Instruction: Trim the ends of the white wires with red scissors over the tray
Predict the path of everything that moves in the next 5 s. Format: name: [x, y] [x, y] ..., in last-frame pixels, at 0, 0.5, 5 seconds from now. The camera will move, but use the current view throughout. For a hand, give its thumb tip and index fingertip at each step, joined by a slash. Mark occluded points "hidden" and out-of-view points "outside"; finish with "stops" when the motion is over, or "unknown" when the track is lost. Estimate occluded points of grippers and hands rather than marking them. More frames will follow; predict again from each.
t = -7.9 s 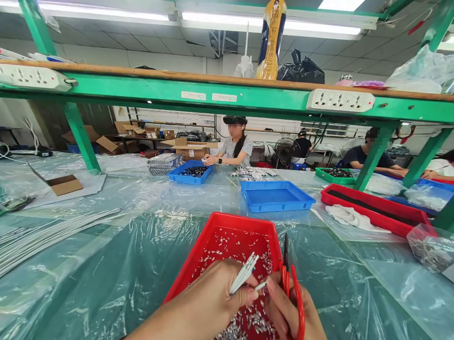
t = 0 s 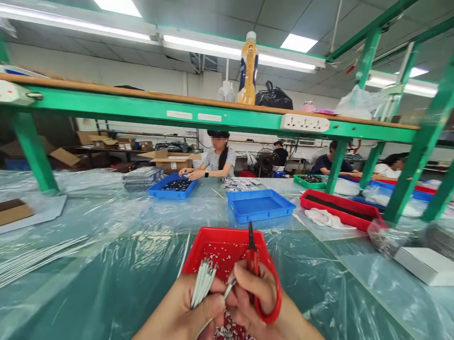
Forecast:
bundle of white wires: [203, 285] [205, 274] hidden
left hand: [232, 294]/[231, 314] [230, 286]/[225, 302] unknown
right hand: [235, 263]/[240, 297] [232, 273]/[230, 267] [232, 266]/[236, 291]

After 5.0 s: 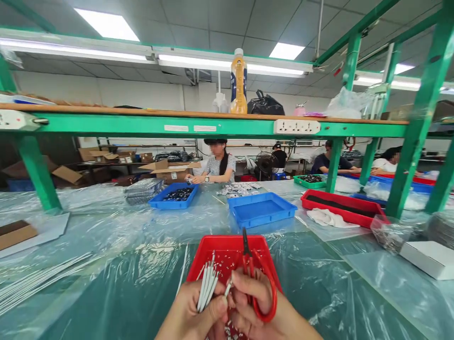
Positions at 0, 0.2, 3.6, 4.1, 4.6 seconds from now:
red-handled scissors: [253, 272] [258, 298] [254, 280] [259, 284] [259, 273]
right hand: [234, 272]/[239, 297] [228, 289]/[232, 289] [230, 319]/[243, 301] [233, 312]/[248, 297] [235, 292]/[243, 297]

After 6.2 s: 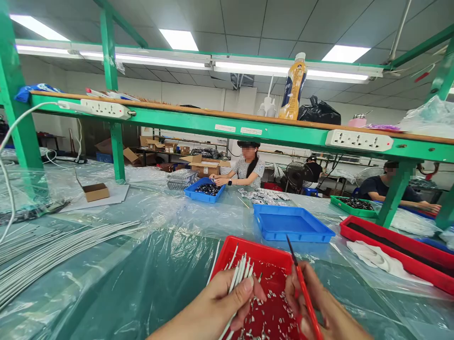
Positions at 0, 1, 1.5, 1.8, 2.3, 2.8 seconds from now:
red-handled scissors: [302, 281] [279, 303] [267, 314] [280, 277] [287, 306] [279, 312]
bundle of white wires: [240, 279] [227, 272] [228, 270] [227, 270] [225, 270] [230, 273]
left hand: [255, 276]/[258, 298] [253, 275]/[241, 286] [252, 274]/[240, 288] unknown

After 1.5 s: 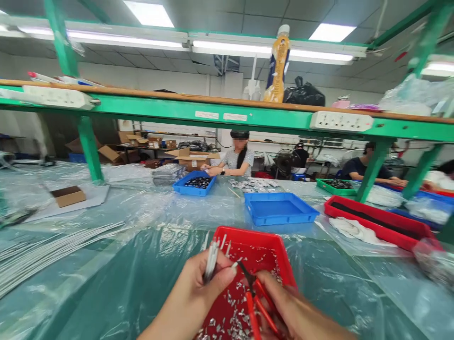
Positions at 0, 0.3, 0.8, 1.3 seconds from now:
red-handled scissors: [254, 297] [265, 261] [271, 288] [264, 295]
right hand: outside/[244, 287] [257, 282]/[252, 267] [245, 283]/[247, 283] [234, 296]/[244, 300]

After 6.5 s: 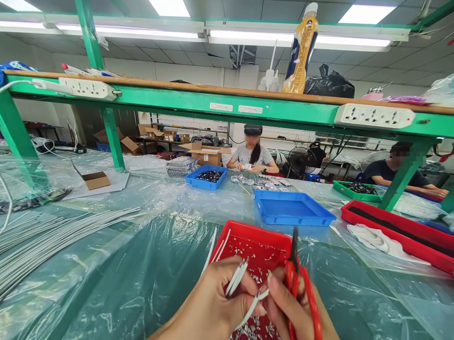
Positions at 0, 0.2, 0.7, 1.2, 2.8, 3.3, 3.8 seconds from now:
bundle of white wires: [237, 280] [241, 282] [238, 271] [240, 272] [220, 260] [220, 263] [227, 269]
left hand: [262, 302]/[257, 310] [277, 307]/[262, 320] [270, 295]/[251, 293] [271, 296]/[258, 305] [250, 265]/[241, 269] [247, 263]/[244, 281] [257, 282]/[246, 297]
right hand: [264, 276]/[268, 307] [275, 266]/[272, 294] [263, 275]/[252, 284] [263, 280]/[260, 289] unknown

